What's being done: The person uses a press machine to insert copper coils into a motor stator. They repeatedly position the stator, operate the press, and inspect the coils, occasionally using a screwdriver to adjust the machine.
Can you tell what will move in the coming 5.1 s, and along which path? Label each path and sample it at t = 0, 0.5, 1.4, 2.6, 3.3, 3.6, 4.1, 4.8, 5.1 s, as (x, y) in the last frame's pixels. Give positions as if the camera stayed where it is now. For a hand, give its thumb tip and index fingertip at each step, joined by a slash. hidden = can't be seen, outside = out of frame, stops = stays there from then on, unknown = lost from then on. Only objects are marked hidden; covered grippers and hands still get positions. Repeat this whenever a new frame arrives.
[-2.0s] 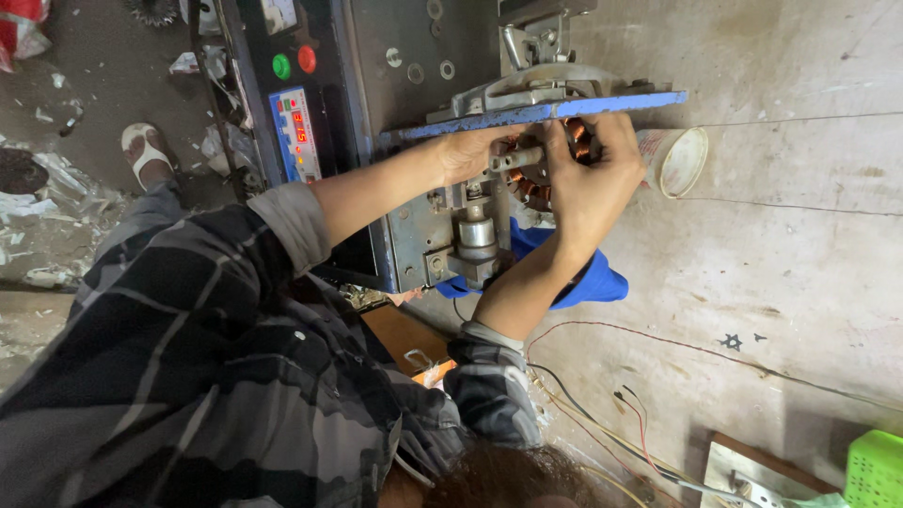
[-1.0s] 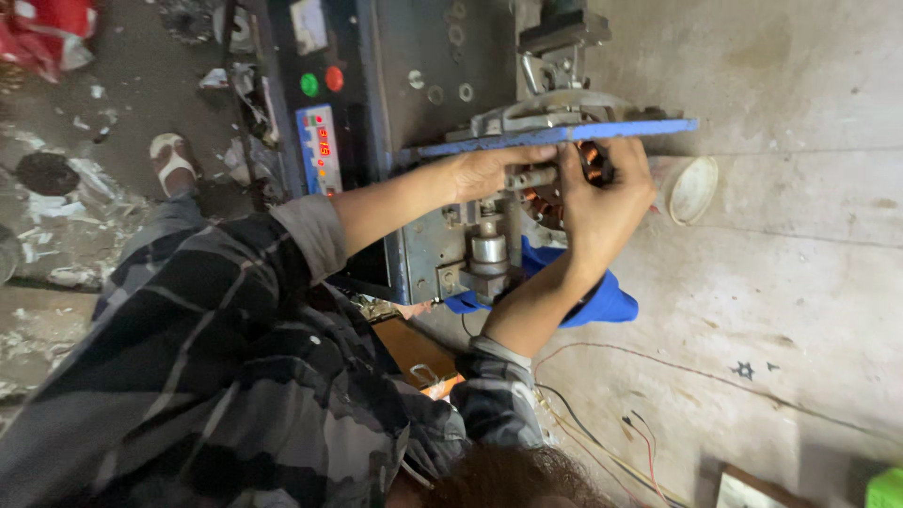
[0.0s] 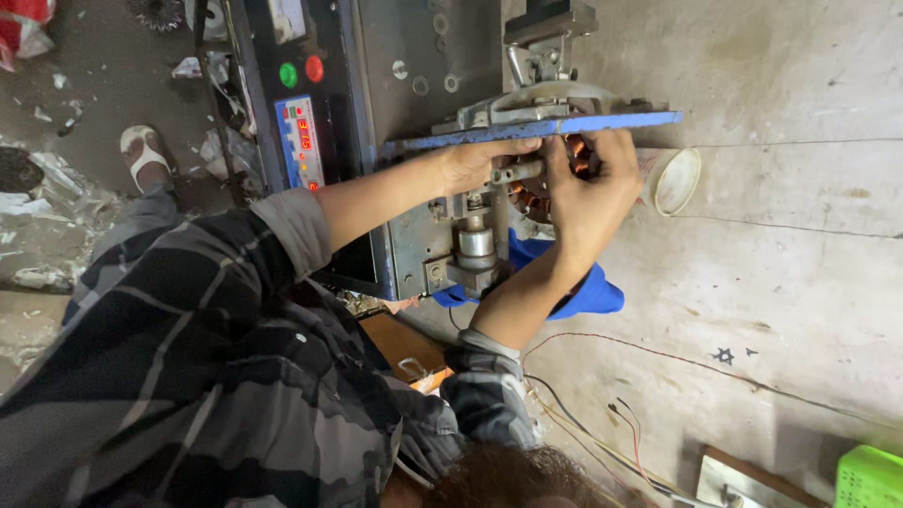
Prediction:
round motor stator with copper coils: (547, 169) (548, 172) (549, 170) (549, 170) (556, 169) (553, 165) (554, 163) (552, 156) (585, 174)
left hand: (532, 145)/(543, 126) (531, 142)/(542, 127) (533, 148)/(544, 138) (531, 147)/(545, 136) (526, 145)/(535, 134) (509, 149)/(528, 121) (526, 121)/(547, 120) (515, 148)/(530, 156) (420, 194)/(438, 191)
right hand: (556, 138)/(579, 123) (555, 140)/(576, 125) (556, 139)/(578, 123) (553, 143)/(576, 127) (570, 140)/(590, 125) (588, 146)/(608, 121) (603, 168)/(621, 132) (590, 159)/(603, 132) (587, 152)/(604, 126)

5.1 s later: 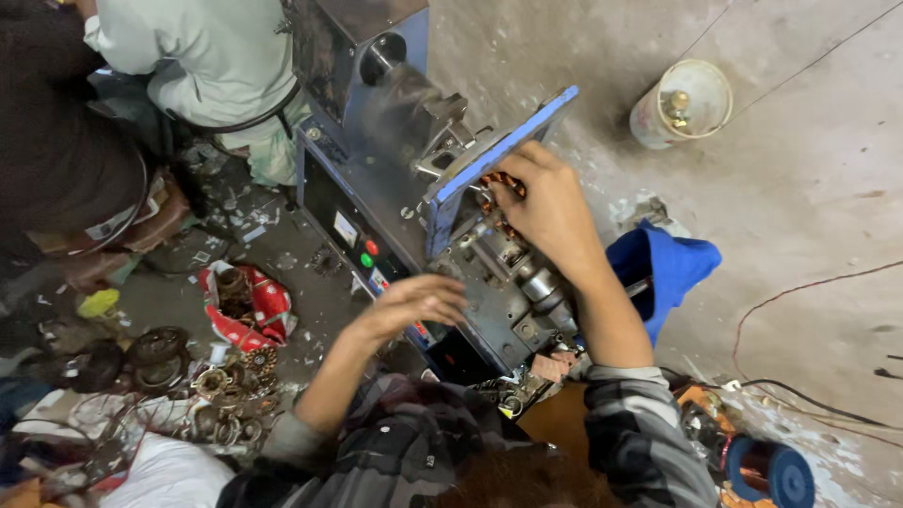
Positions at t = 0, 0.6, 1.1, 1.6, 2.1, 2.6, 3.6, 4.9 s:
round motor stator with copper coils: (508, 202) (502, 199) (506, 204) (504, 204) (515, 216) (512, 225) (516, 215) (509, 218)
L-shaped perforated metal winding arm: hidden (376, 112) (352, 130) (352, 130) (352, 130) (352, 130) (352, 130) hidden
left hand: (433, 293)/(456, 278) (366, 137)/(392, 126) (390, 152)/(318, 112) (507, 242)/(467, 195) (517, 242)/(490, 198) (507, 253)/(491, 211) (493, 249)/(459, 205) (473, 192)/(477, 179)
right hand: (495, 188)/(488, 164) (494, 185)/(489, 159) (497, 187)/(490, 162) (494, 186)/(489, 161) (510, 204)/(508, 175) (515, 224)/(530, 188) (516, 202)/(518, 185) (504, 196)/(506, 177)

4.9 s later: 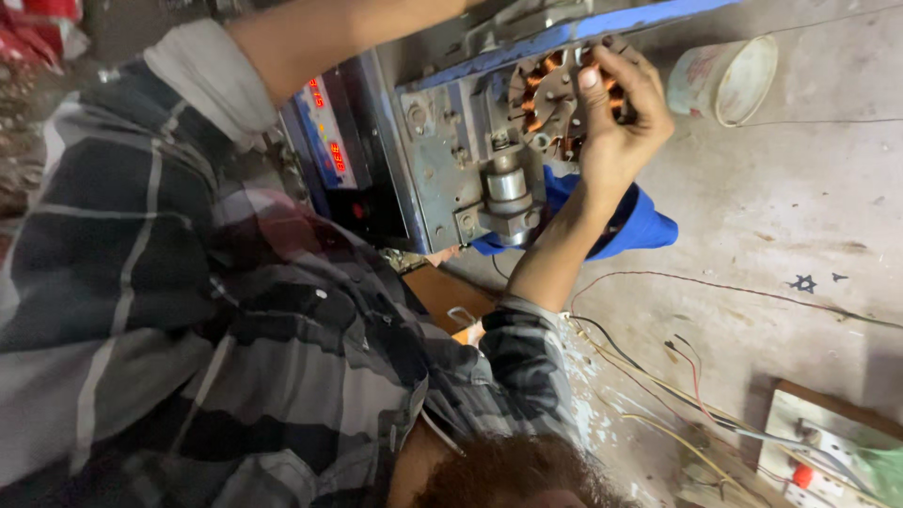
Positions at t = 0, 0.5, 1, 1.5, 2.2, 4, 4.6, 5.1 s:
left hand: (528, 34)/(543, 20) (555, 46)/(574, 30) (583, 66)/(589, 49) (571, 57)/(589, 37) (551, 51)/(584, 47) (377, 100)/(371, 77) (366, 115)/(376, 110) (531, 87)/(546, 68)
right hand: (581, 71)/(602, 49) (580, 72)/(601, 51) (588, 71)/(608, 44) (580, 57)/(598, 36) (573, 47)/(595, 39) stops

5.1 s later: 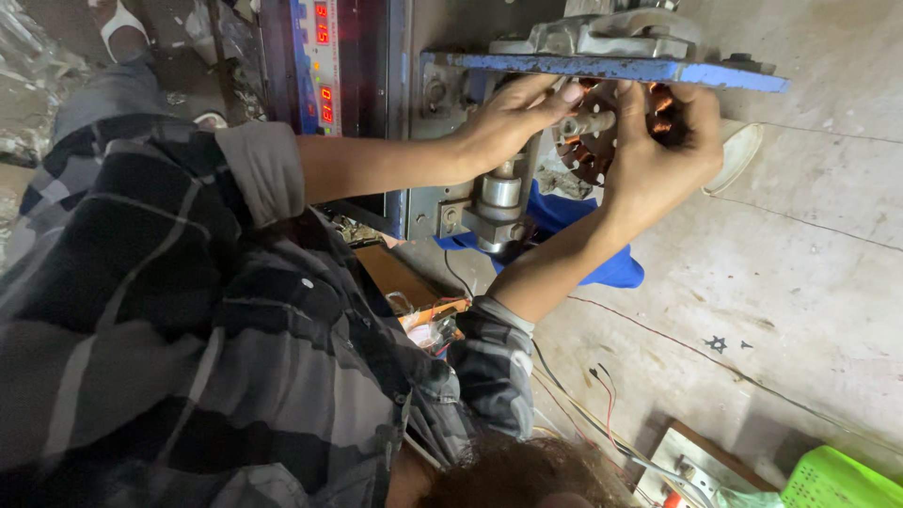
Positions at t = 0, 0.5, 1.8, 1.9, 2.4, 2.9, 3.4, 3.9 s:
round motor stator with copper coils: (615, 127) (611, 125) (623, 120) (624, 118) (640, 123) (645, 120) (649, 122) (572, 162)
left hand: (576, 102)/(588, 86) (455, 168)/(476, 132) (305, 84)/(298, 76) (305, 82)/(293, 77) outside outside outside (499, 130)/(521, 94)
right hand: (629, 81)/(658, 89) (633, 88)/(660, 91) (633, 78)/(664, 78) (636, 77)/(666, 77) (650, 91)/(684, 67) (653, 91)/(684, 63) (652, 93)/(687, 65) (592, 152)/(617, 148)

